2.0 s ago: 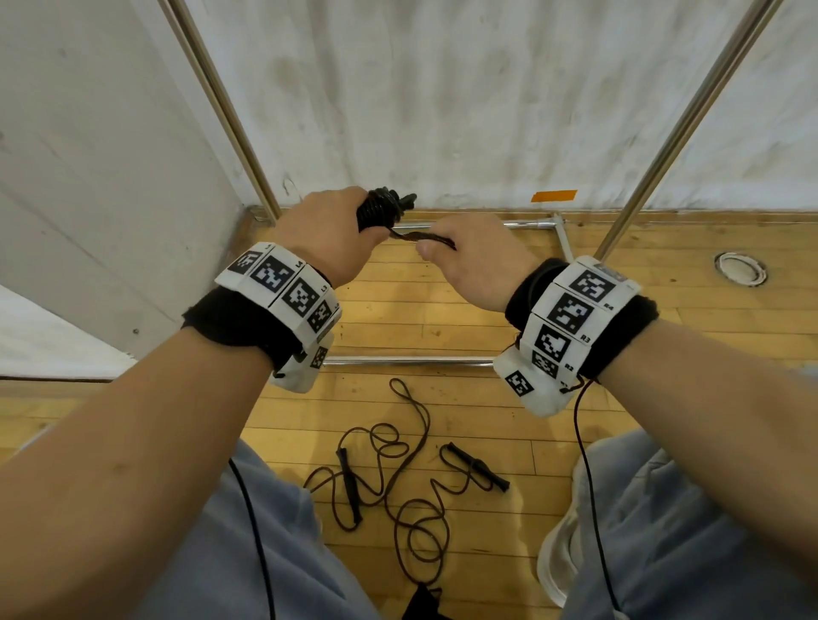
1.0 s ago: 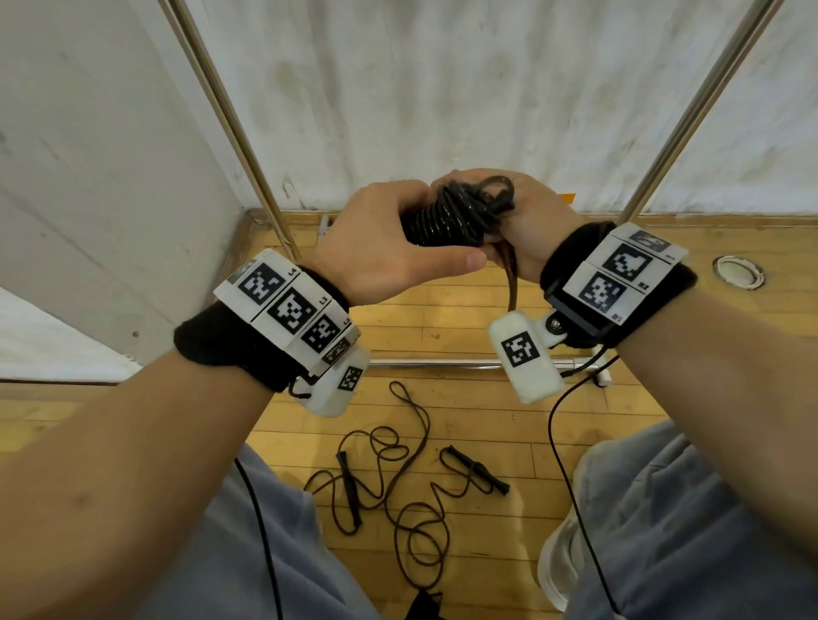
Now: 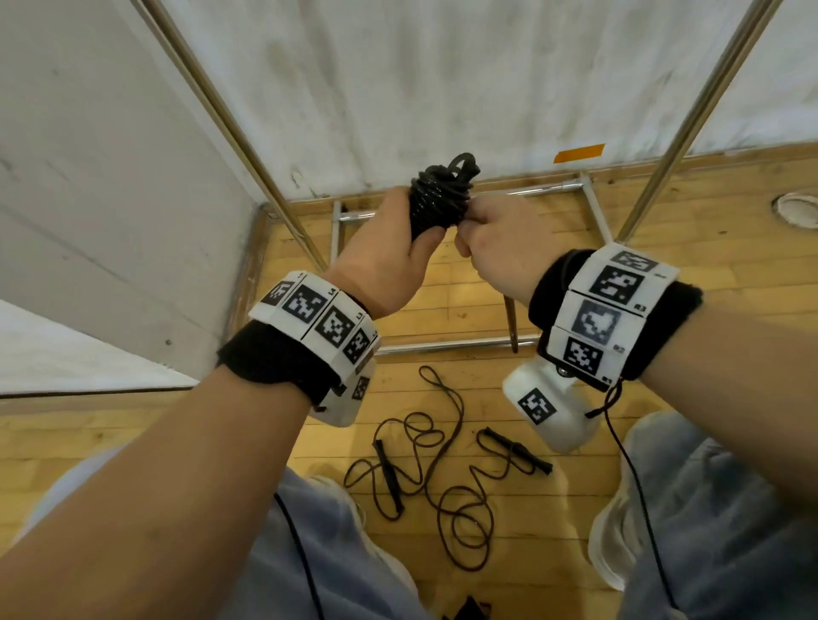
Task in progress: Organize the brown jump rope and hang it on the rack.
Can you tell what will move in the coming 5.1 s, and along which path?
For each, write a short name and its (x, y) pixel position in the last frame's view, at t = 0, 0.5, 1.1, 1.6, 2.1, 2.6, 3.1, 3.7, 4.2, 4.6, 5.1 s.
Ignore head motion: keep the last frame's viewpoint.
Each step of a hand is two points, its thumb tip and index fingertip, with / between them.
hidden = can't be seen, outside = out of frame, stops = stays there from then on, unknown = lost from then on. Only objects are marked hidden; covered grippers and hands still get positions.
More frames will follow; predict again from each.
dark brown jump rope with black handles: (438, 199) (429, 183) (440, 143) (420, 146) (407, 152) (426, 148) (410, 146) (429, 154) (418, 149) (422, 165) (424, 175)
left hand: (434, 221)/(418, 202) (444, 210)/(419, 220) (449, 162)/(448, 144) (464, 170)/(429, 137) (439, 168)/(416, 149) (449, 174)/(427, 150) (450, 168)/(425, 150) (457, 168)/(432, 143) (444, 168)/(437, 142) (407, 119)/(435, 141) (411, 121)/(437, 146)
right hand: (468, 223)/(460, 243) (452, 203)/(461, 237) (479, 144)/(470, 173) (451, 157)/(453, 183) (448, 176)/(461, 199) (469, 171)/(454, 192) (441, 184)/(445, 195) (461, 157)/(466, 144) (469, 145)/(449, 139) (460, 146)/(451, 160) (462, 149)/(459, 178)

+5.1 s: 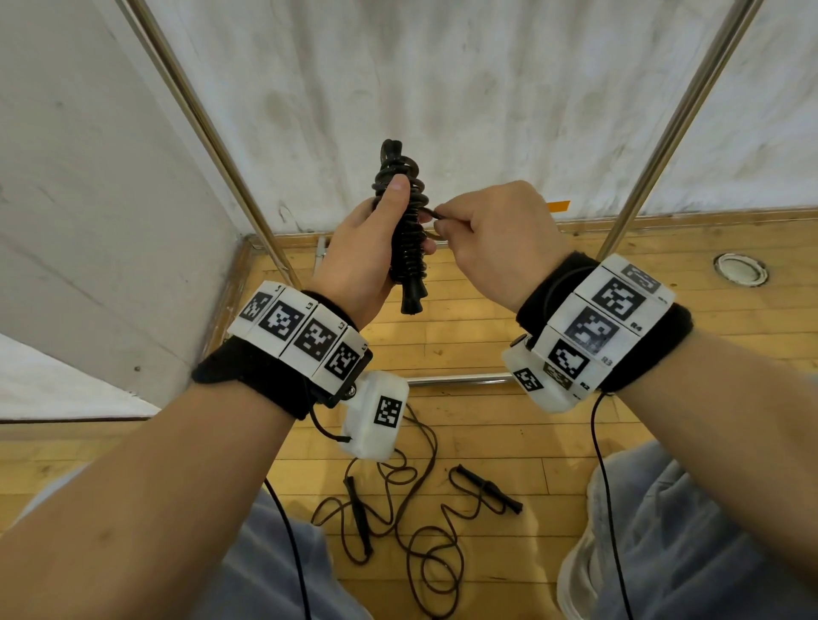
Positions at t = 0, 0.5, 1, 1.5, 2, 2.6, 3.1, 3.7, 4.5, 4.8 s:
dark brown jump rope with black handles: (408, 224) (408, 230) (397, 231) (404, 227) (409, 207) (411, 222) (412, 208) (410, 231) (429, 241) (401, 197)
left hand: (398, 178)/(420, 199) (416, 195)/(424, 209) (402, 195)/(428, 212) (417, 205)/(414, 205) (427, 222)/(415, 174) (423, 231)/(427, 206) (421, 208)/(421, 196) (404, 192)/(412, 190) (427, 207)/(423, 209) (442, 193)/(427, 197)
right hand: (442, 205)/(438, 228) (427, 215)/(422, 234) (407, 225)/(425, 206) (416, 200)/(426, 193) (433, 204)/(430, 207) (431, 231)/(437, 226) (421, 237)/(433, 218) (423, 232)/(420, 233) (444, 217)/(433, 224) (450, 197)/(439, 209)

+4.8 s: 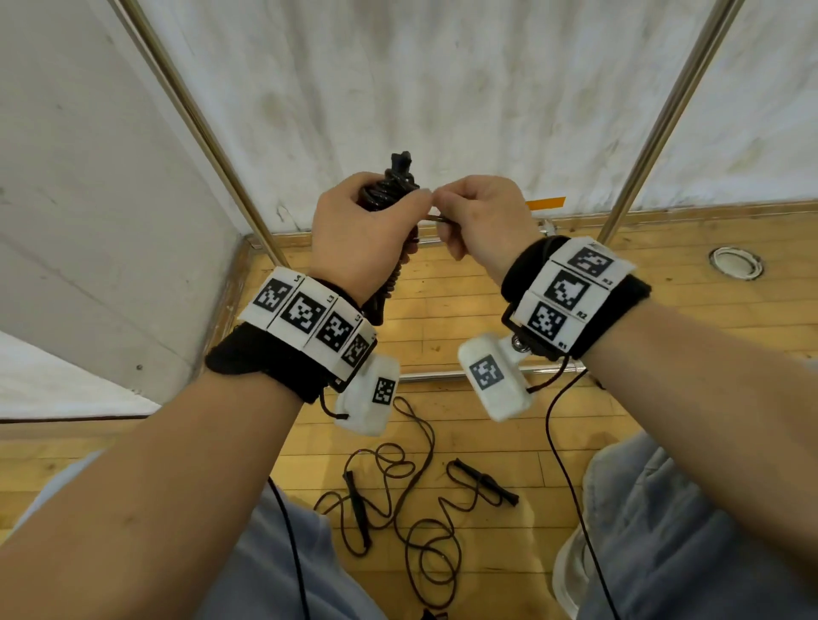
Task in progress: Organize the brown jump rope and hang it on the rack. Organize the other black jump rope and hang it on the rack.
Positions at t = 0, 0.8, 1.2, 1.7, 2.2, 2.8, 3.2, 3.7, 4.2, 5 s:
dark brown jump rope with black handles: (390, 194) (375, 174) (371, 224) (380, 154) outside hidden hidden hidden hidden hidden
left hand: (429, 191)/(416, 194) (419, 180)/(406, 185) (403, 169)/(392, 181) (392, 58)/(404, 72) unknown
right hand: (439, 194)/(428, 206) (435, 184)/(421, 209) (434, 164)/(423, 192) outside/(395, 3) unknown

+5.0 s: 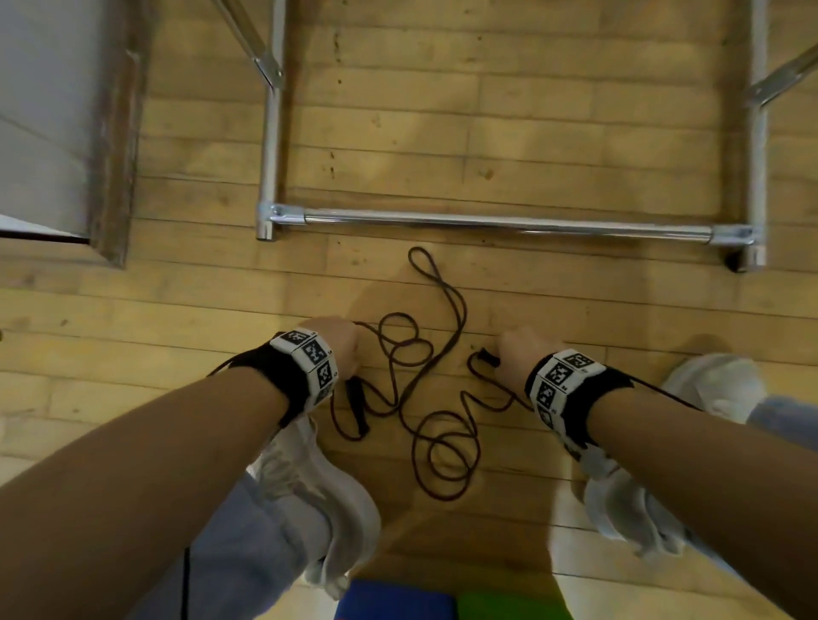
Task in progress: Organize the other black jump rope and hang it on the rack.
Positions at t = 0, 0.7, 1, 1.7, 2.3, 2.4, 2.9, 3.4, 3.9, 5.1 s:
dark jump rope with black handles: (419, 381) (418, 296) (430, 242) (498, 170) hidden hidden hidden hidden hidden hidden
left hand: (354, 363)/(338, 365) (362, 251)/(361, 255) (403, 184)/(394, 181) outside unknown
right hand: (499, 361)/(507, 366) (491, 215)/(495, 208) (493, 175)/(500, 166) unknown

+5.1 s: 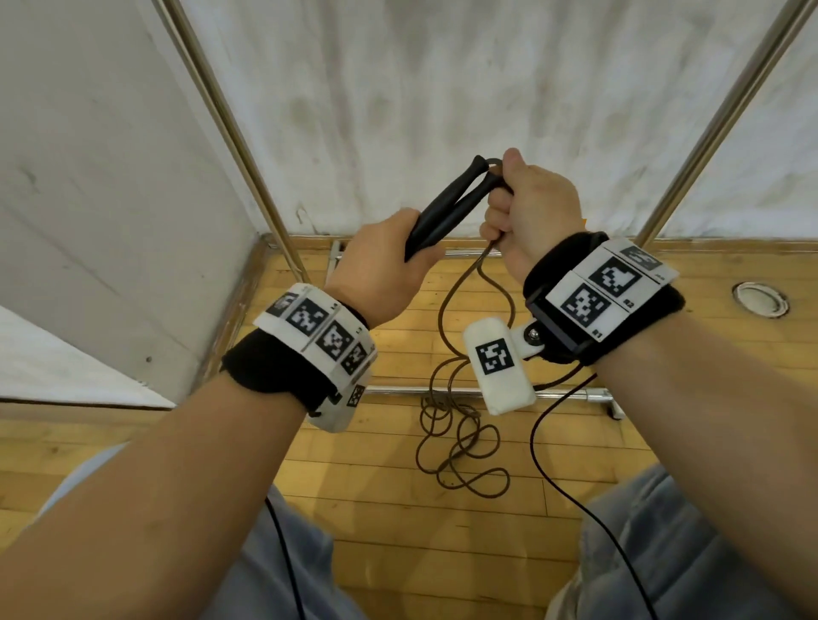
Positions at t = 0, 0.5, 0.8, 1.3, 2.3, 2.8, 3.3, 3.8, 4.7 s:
dark jump rope with black handles: (450, 211) (420, 171) (385, 148) (370, 157) (313, 178) (436, 291) (429, 213) (373, 202) (408, 257)
left hand: (441, 240)/(430, 233) (427, 200)/(429, 212) (407, 179)/(404, 190) (385, 175)/(398, 186) (313, 199)/(309, 201) (426, 306)/(419, 308) (417, 240)/(416, 255) (367, 212)/(351, 210) (403, 266)/(398, 275)
right hand: (507, 149)/(492, 175) (449, 240)/(444, 247) (431, 225)/(427, 248) (390, 280)/(386, 304) (424, 270)/(448, 301) (457, 201)/(468, 231) (451, 214)/(466, 257) (377, 278)/(414, 309) (421, 236)/(432, 281)

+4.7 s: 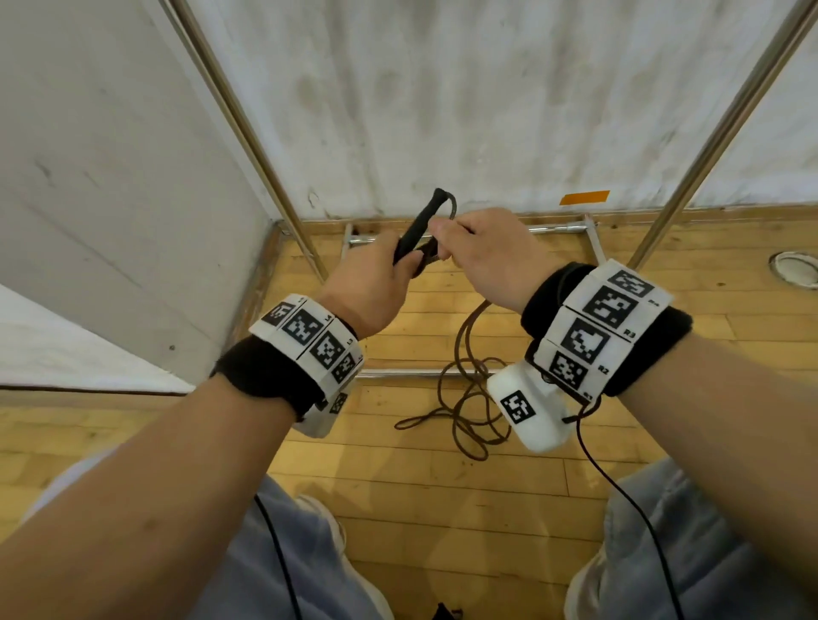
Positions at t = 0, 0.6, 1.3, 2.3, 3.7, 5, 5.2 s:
dark jump rope with black handles: (419, 236) (434, 273) (429, 167) (435, 161) (406, 212) (459, 273) (468, 247)
left hand: (415, 246)/(410, 256) (403, 294)/(407, 273) (424, 203)/(389, 183) (432, 177)/(407, 171) (399, 224)/(376, 220) (446, 276)/(436, 280) (447, 254)/(439, 258)
right hand: (432, 214)/(444, 261) (441, 207)/(451, 234) (437, 206)/(440, 253) (434, 219)/(425, 256) (439, 222)/(460, 266) (478, 198)/(485, 238) (479, 208)/(481, 232)

